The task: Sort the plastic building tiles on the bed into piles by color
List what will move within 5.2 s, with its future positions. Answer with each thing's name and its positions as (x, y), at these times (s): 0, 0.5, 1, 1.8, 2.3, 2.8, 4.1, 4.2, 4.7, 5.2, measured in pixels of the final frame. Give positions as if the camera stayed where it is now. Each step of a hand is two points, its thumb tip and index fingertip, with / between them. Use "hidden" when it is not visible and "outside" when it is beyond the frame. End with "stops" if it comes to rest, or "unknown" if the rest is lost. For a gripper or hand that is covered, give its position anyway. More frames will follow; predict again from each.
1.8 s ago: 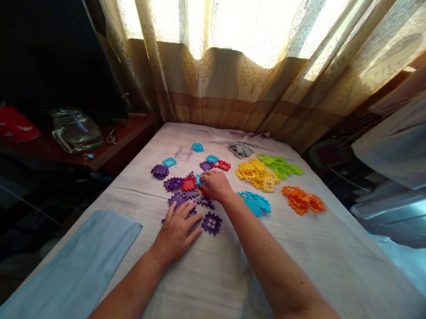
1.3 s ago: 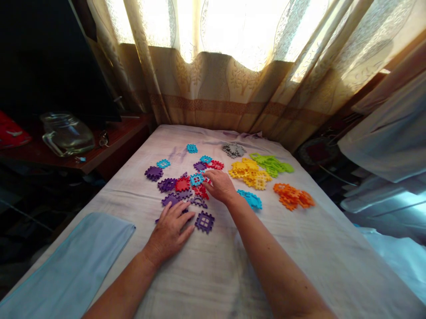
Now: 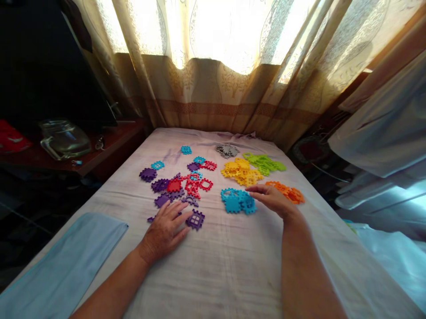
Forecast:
blue square tile: (186, 149) (186, 149) (186, 149) (175, 166) (160, 178) (161, 176) hidden hidden hidden hidden
blue window tile: (186, 152) (186, 152) (186, 152) (178, 167) stops
purple window tile: (195, 219) (186, 205) stops
left hand: (186, 227)/(192, 215) (185, 212)/(189, 207) (162, 188)/(165, 186) (157, 187)/(162, 186) (158, 187)/(162, 185) (154, 187)/(159, 183) (160, 188)/(160, 183) stops
right hand: (248, 194)/(244, 193) (231, 189)/(226, 189) (192, 160)/(192, 154) (174, 169)/(173, 164) (191, 176)/(190, 177) (167, 180)/(164, 175) (208, 179)/(205, 175) (201, 180)/(197, 175) (195, 177)/(193, 178) (195, 179)/(199, 173)

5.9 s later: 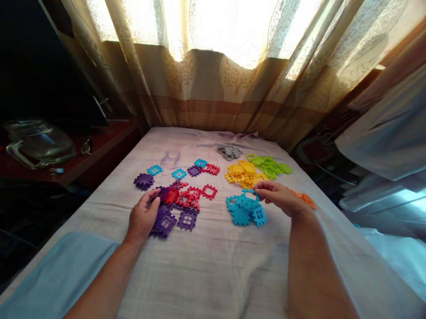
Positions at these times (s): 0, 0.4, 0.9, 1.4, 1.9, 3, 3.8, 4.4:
blue window tile: (179, 174) (179, 174) (179, 174) (179, 174) (179, 174) (179, 174) (177, 172) (246, 198)
right hand: (254, 193)/(254, 193) (252, 186)/(251, 191) (207, 171)/(205, 165) (200, 168)/(203, 166) (206, 160)/(208, 164) (205, 178)/(202, 178) (182, 174)/(183, 174) (250, 194)/(250, 201)

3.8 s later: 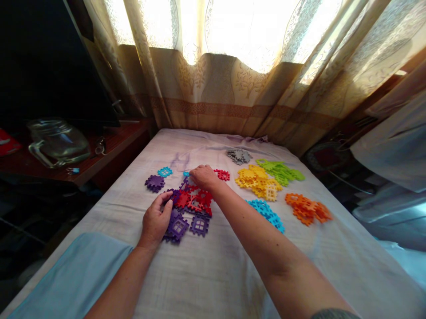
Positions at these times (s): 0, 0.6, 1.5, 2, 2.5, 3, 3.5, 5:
blue window tile: (187, 175) (261, 204) hidden hidden hidden hidden hidden hidden
blue window tile: (164, 172) (164, 172) (164, 172) (163, 174) (224, 184) hidden hidden hidden
pile of blue tiles: (266, 214) (266, 214) (266, 214) (266, 214) (266, 214) (266, 214) (266, 224) (274, 230)
pile of orange tiles: (308, 209) (308, 209) (308, 209) (308, 209) (308, 209) (308, 209) (308, 209) (295, 193)
left hand: (170, 201)/(170, 193) (170, 201)/(169, 193) (163, 199)/(166, 193) (161, 200)/(165, 194) (163, 199)/(165, 193) (159, 198)/(160, 191) (151, 205)/(153, 196) (153, 203)/(152, 195)
right hand: (193, 177)/(193, 177) (265, 200)/(265, 208) (183, 179)/(177, 174) (168, 175)/(164, 174) (227, 178)/(221, 177) (264, 207)/(259, 198) (239, 215)/(240, 205) (288, 196)/(291, 186)

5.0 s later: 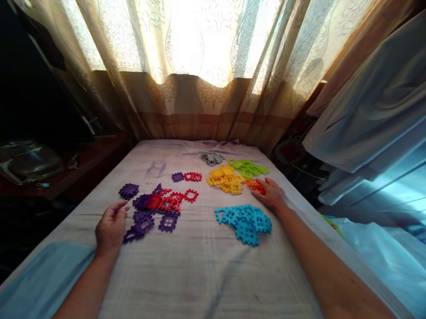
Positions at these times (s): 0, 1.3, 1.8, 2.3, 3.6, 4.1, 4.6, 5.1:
pile of blue tiles: (245, 222) (259, 217) (274, 216) (292, 214) (287, 217) stops
pile of orange tiles: (258, 186) (267, 187) stops
red square frame tile: (190, 195) (190, 195) (190, 195) (190, 195) (197, 198) (202, 196) stops
red window tile: hidden hidden hidden hidden (174, 201) (174, 201) (174, 200) (199, 201)
right hand: (253, 190)/(256, 180) (240, 223)/(235, 215) (237, 220)/(233, 216) (259, 214)/(254, 211) (204, 191)/(202, 194) (231, 181)/(227, 191) (238, 180)/(233, 188) (237, 179)/(230, 188)

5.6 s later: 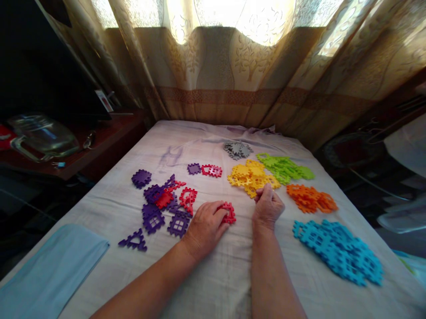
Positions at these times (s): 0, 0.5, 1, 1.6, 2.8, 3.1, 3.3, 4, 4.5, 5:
red openwork tile: (188, 201) (188, 201) (192, 201) (217, 216) (217, 216) (217, 216) hidden hidden hidden hidden
solid red square tile: (164, 199) (164, 199) (164, 199) (164, 199) (165, 192) (199, 208) (212, 216) (214, 220) stops
red square frame tile: (188, 194) (188, 194) (188, 194) (188, 194) (188, 194) (188, 194) (188, 194) (193, 195) (196, 194) (218, 210)
left hand: (226, 224)/(229, 215) (193, 212)/(188, 195) (199, 214)/(195, 195) (220, 227)/(219, 208) (169, 194)/(169, 192) (199, 207)/(201, 196) (209, 216)/(214, 203) (197, 207)/(198, 197) (196, 203)/(196, 201) (221, 221)/(222, 216)

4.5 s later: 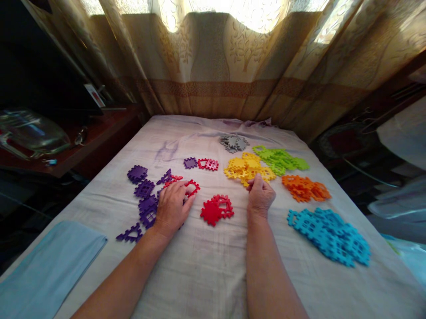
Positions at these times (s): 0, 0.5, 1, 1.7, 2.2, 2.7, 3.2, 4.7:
red square frame tile: (192, 187) (214, 202) hidden hidden hidden hidden hidden hidden
red triangle tile: (173, 180) (173, 180) (175, 179) (180, 186) (204, 194) (205, 199) (205, 199) hidden
pair of overlapping red tiles: (208, 164) (208, 164) (208, 164) (208, 164) (208, 164) (211, 164) (212, 164) (215, 196)
left hand: (193, 196)/(192, 195) (217, 213)/(218, 208) (176, 187)/(176, 180) (179, 190)/(178, 188) (208, 193)/(206, 194) (208, 170)/(211, 167) (209, 170)/(209, 169) (224, 225)/(228, 197)

